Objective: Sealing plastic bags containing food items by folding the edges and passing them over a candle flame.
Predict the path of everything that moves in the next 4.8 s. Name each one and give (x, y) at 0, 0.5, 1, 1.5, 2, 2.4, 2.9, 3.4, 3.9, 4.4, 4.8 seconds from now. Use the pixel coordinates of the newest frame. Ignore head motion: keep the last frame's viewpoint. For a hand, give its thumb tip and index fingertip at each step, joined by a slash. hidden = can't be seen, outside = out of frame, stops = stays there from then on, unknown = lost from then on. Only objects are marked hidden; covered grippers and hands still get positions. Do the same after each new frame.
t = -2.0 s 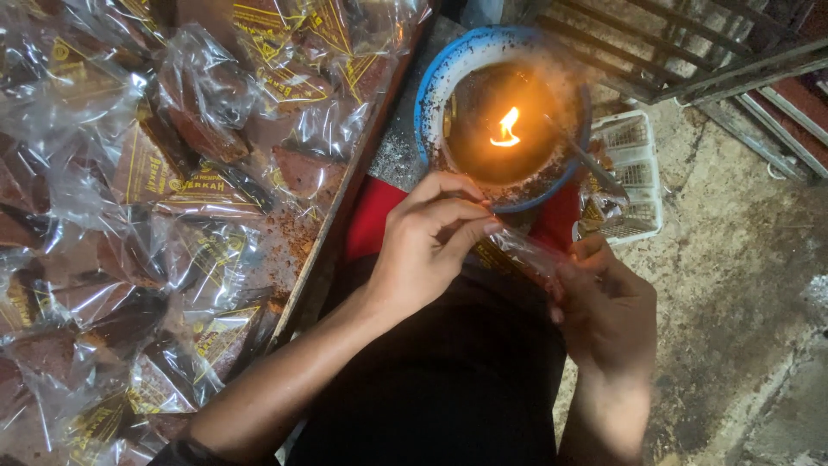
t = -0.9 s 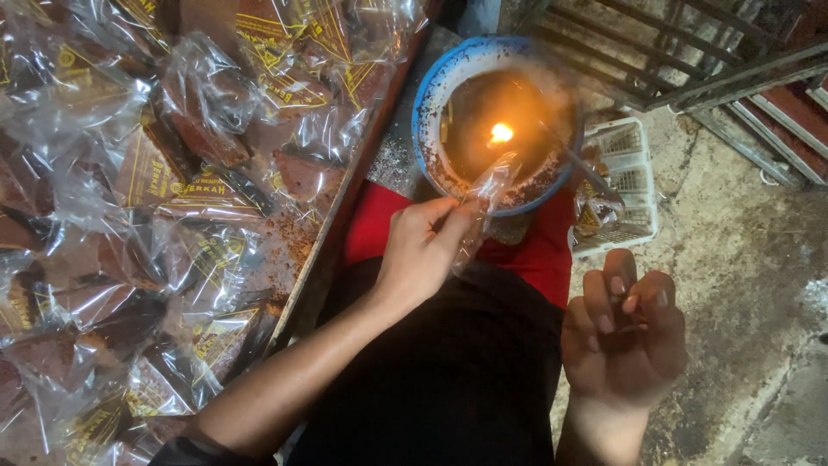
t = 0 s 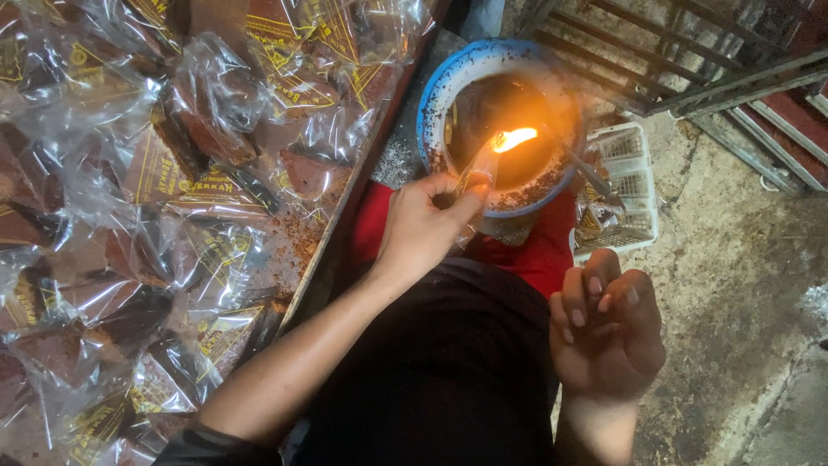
brown cake slice in clear plastic bag with yellow label: (471, 201) (477, 198) (516, 277) (506, 255) (515, 276) (559, 305) hidden hidden hidden hidden hidden
brown cake slice in clear plastic bag with yellow label: (313, 176) (313, 176) (313, 176) (313, 176) (313, 176) (313, 176) (316, 177) (317, 162) (559, 269) (535, 317) (510, 318)
left hand: (483, 188)/(473, 215) (487, 198)/(482, 211) (541, 294)/(531, 266) (502, 292)/(532, 210) (494, 297)/(555, 238) (517, 323)/(550, 245) (303, 226)/(312, 158) (322, 196)/(328, 151) (557, 305)/(568, 191) (530, 269)/(553, 293) (526, 312)/(547, 267)
right hand: (625, 291)/(610, 315) (604, 294)/(594, 314) (549, 262)/(552, 268) (508, 294)/(525, 295) (516, 302)/(535, 257) (566, 280)/(561, 275) (580, 257)/(593, 264) (573, 271)/(583, 270) (564, 287)/(588, 258) (571, 315)/(575, 320) (614, 302)/(615, 264)

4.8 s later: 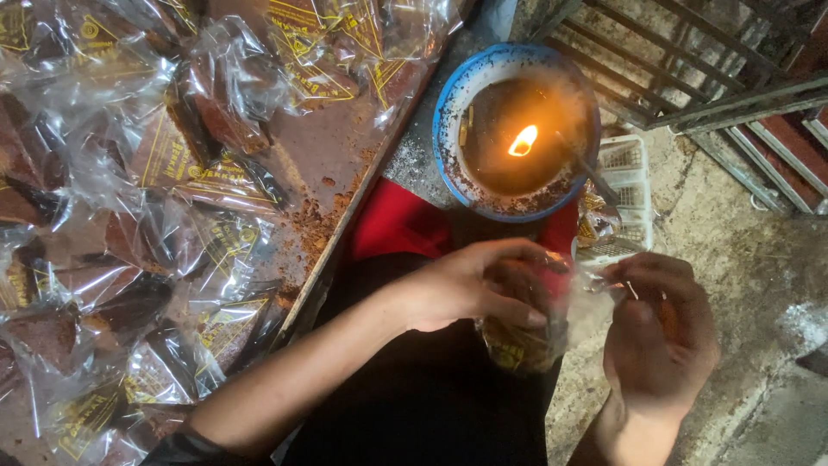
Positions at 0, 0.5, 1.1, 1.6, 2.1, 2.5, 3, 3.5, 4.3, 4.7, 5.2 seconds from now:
brown cake slice in clear plastic bag with yellow label: (524, 326) (537, 326) (523, 294) (531, 305) (538, 295) (529, 285) (545, 267) (537, 263) (528, 279) (540, 273) (528, 262)
left hand: (541, 322)/(563, 277) (539, 261)/(552, 291) (551, 277)/(540, 262) (532, 298)/(520, 295) (523, 289)/(524, 282) (502, 255)/(524, 242) (519, 259)/(534, 240) (518, 241)/(516, 253) (522, 241)/(521, 251) (523, 248)/(537, 244) (511, 230)/(513, 212)
right hand: (630, 316)/(633, 279) (590, 311)/(592, 314) (541, 318)/(576, 258) (566, 318)/(611, 257) (582, 291)/(600, 273) (579, 277)/(576, 276) (567, 295)/(589, 261) (534, 281)/(570, 250) (513, 305)/(545, 256) (536, 285)/(573, 255) (567, 282)/(582, 276)

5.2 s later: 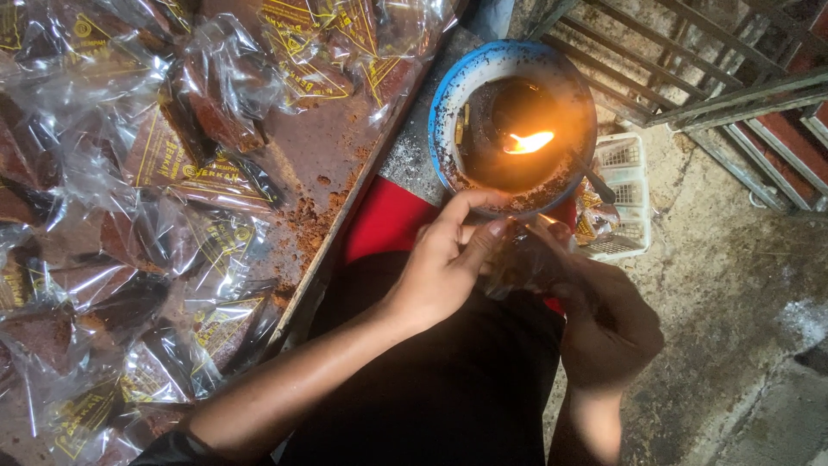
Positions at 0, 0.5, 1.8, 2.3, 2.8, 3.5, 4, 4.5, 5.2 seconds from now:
brown cake slice in clear plastic bag with yellow label: (520, 259) (536, 246) (535, 263) (557, 261) (551, 256) (567, 276) (534, 279) (531, 292) (533, 294)
left hand: (502, 227)/(504, 209) (508, 241)/(503, 236) (542, 298)/(558, 260) (543, 302)/(525, 309) (538, 282)/(511, 306) (551, 351)/(569, 309) (538, 331)/(550, 244) (524, 271)/(523, 276) (519, 284)/(519, 275)
right hand: (559, 279)/(574, 272) (538, 277)/(562, 275) (547, 272)/(573, 248) (559, 268)/(588, 252) (556, 256)/(580, 244) (553, 242)/(585, 255) (563, 273)/(537, 274) (559, 300)/(597, 242) (565, 289)/(574, 289)

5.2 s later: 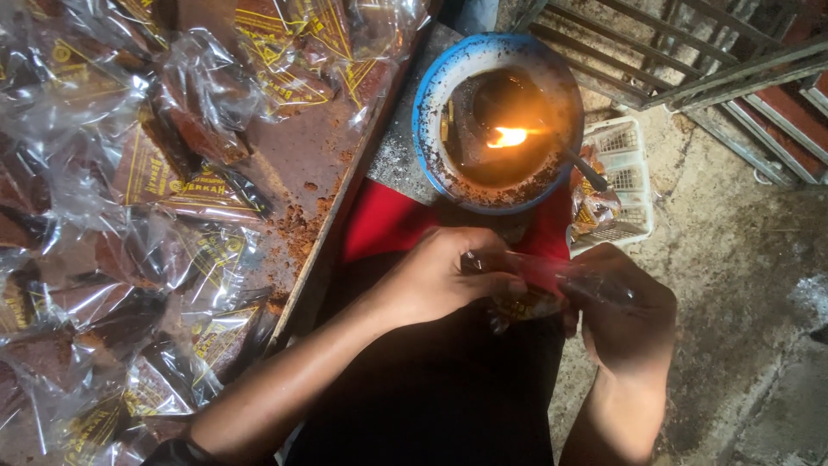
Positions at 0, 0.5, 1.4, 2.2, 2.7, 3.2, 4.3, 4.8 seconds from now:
brown cake slice in clear plastic bag with yellow label: (524, 287) (522, 269) (511, 254) (523, 265) (479, 213) (472, 212) (499, 248) (505, 251)
left hand: (509, 278)/(509, 269) (497, 255)/(504, 252) (498, 244)/(500, 238) (516, 260)/(514, 231) (492, 202)/(493, 230) (488, 204)/(490, 220) (516, 253)/(506, 246) (517, 294)/(516, 209)
right hand: (556, 280)/(565, 280) (550, 262)/(562, 268) (549, 261)/(558, 267) (582, 289)/(609, 305) (737, 330)/(748, 324) (685, 310)/(685, 333) (550, 265)/(546, 246) (539, 272)/(540, 283)

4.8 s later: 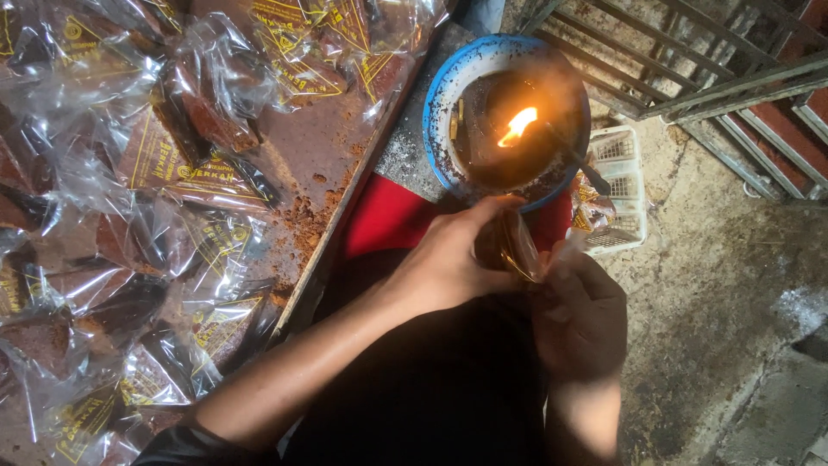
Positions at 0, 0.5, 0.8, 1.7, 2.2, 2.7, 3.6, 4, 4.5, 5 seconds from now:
brown cake slice in clear plastic bag with yellow label: (512, 246) (520, 259) (538, 291) hidden hidden hidden hidden hidden hidden hidden
brown cake slice in clear plastic bag with yellow label: (305, 75) (305, 75) (305, 75) (199, 6) (517, 264) (525, 293) (517, 263) (511, 269) (515, 264) (520, 266)
left hand: (524, 288)/(525, 204) (510, 278)/(536, 214) (528, 304)/(573, 265) (166, 13)/outside (524, 246)/(538, 244) (509, 267)/(522, 228) (495, 249)/(498, 246) (494, 232)/(498, 246) (509, 273)/(500, 258) (507, 287)/(514, 251)
right hand: (544, 268)/(546, 279) (532, 257)/(553, 261) (544, 282)/(548, 256) (597, 252)/(609, 254) (587, 262)/(583, 264) (568, 267)/(553, 263) (572, 271)/(587, 284) (546, 302)/(583, 267) (573, 265)/(583, 261) (628, 255)/(653, 254)

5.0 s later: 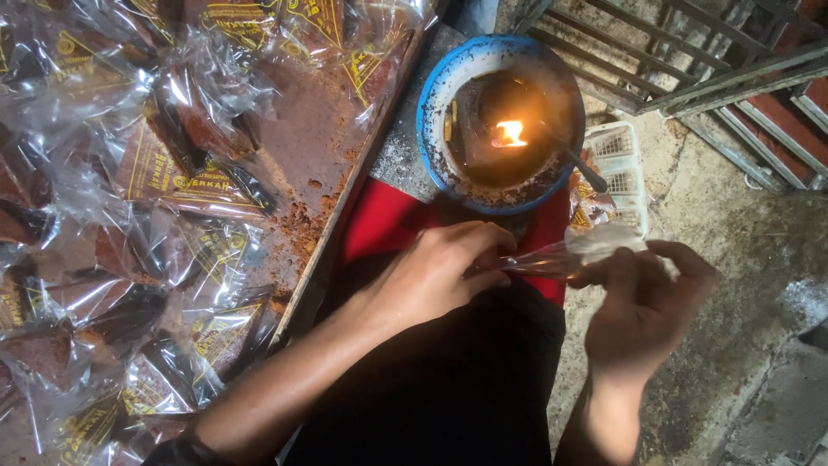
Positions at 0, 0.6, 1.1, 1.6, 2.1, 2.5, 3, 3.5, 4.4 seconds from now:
brown cake slice in clear plastic bag with yellow label: (515, 265) (508, 258) (507, 257) (497, 250) (520, 260) (502, 239) (474, 219) (480, 222) (504, 263)
left hand: (504, 287)/(509, 250) (499, 243)/(503, 250) (495, 229)/(489, 233) (486, 217)/(473, 223) (504, 260)/(520, 231) (506, 243)/(511, 213) (487, 195)/(496, 214) (493, 214)/(503, 219) (483, 287)/(530, 233)
right hand: (623, 252)/(648, 250) (546, 258)/(561, 252) (589, 246)/(592, 247) (537, 239)/(548, 249) (539, 250)/(556, 270) (625, 272)/(647, 286) (666, 290)/(681, 311) (587, 264)/(590, 271) (509, 291)/(535, 285)

